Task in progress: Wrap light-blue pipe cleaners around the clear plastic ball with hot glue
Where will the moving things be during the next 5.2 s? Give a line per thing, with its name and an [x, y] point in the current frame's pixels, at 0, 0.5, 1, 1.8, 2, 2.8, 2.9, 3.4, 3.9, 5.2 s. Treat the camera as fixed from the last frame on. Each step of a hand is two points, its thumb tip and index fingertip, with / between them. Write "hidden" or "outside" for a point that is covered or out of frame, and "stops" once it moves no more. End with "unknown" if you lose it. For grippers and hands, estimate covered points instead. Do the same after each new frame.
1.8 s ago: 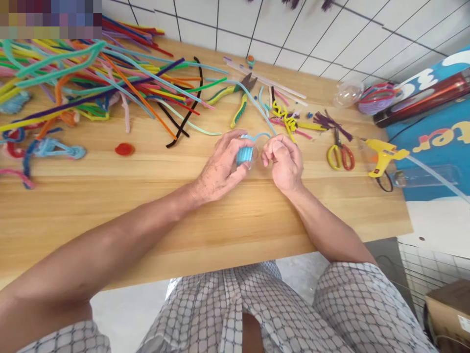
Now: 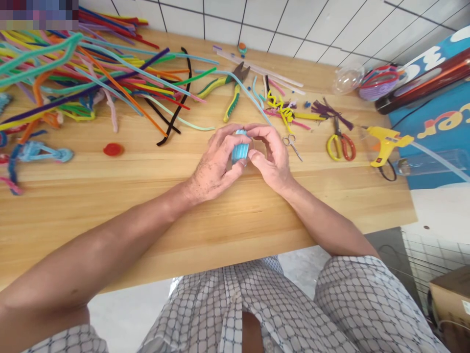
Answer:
right hand: [243, 151]/[245, 136] [245, 149]/[246, 138] [247, 151]/[249, 138] [242, 152]/[248, 135] [243, 154]/[247, 135] [243, 154]/[246, 137] [242, 154]/[246, 137] [240, 157]/[245, 140] [237, 163]/[242, 139] [236, 161]/[243, 138]

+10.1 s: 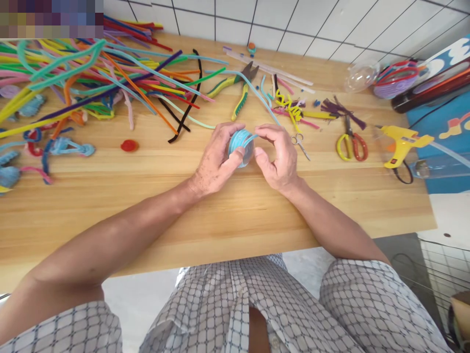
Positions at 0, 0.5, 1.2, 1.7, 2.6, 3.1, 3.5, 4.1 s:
clear plastic ball wrapped in light-blue pipe cleaner: [242, 147] [245, 152] [247, 156] [241, 148] [242, 147] [241, 149] [245, 151] [245, 149]
yellow hot glue gun: [402, 140] [402, 140] [402, 140] [402, 140] [402, 140] [402, 140] [408, 140] [410, 118]
left hand: [244, 152]/[248, 128] [249, 158]/[256, 135] [250, 159]/[260, 141] [245, 150]/[250, 131] [247, 154]/[250, 130] [244, 152]/[245, 128] [250, 155]/[248, 133] [249, 155]/[250, 134]
right hand: [253, 152]/[252, 134] [256, 143]/[257, 144] [256, 144]/[257, 144] [242, 162]/[254, 138] [243, 159]/[246, 142] [273, 138]/[275, 129] [388, 155]/[404, 159] [379, 131]/[388, 132]

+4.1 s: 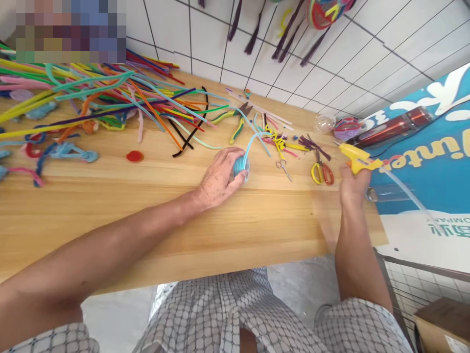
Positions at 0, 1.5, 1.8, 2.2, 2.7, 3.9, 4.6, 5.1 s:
yellow hot glue gun: [357, 157] [287, 164] [288, 164] [288, 164] [290, 165] [292, 165] [291, 165] [306, 162]
left hand: [245, 173]/[246, 157] [245, 174]/[254, 159] stops
right hand: [339, 164]/[345, 165] [275, 171]/[278, 172] [276, 172]/[278, 167] [276, 171]/[278, 167] [278, 173]/[280, 167] [281, 173]/[281, 167] [281, 173]/[284, 172] [288, 168]/[293, 167]

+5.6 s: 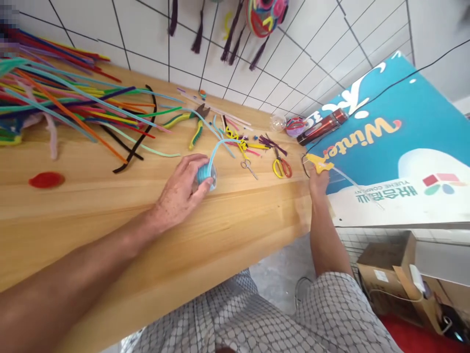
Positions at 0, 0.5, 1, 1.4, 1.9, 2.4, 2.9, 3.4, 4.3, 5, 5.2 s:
yellow hot glue gun: [319, 163] [309, 169] stops
left hand: [211, 181]/[213, 163] [213, 181]/[213, 165] [212, 181]/[213, 164] [212, 181]/[215, 164] [214, 182]/[215, 163] [215, 184]/[216, 160] [214, 189]/[216, 162] [214, 191]/[217, 162] [213, 183]/[211, 158] stops
right hand: [310, 168]/[314, 165] [300, 178]/[310, 176] [213, 157]/[212, 152] [211, 161]/[216, 162] [208, 165]/[215, 163] stops

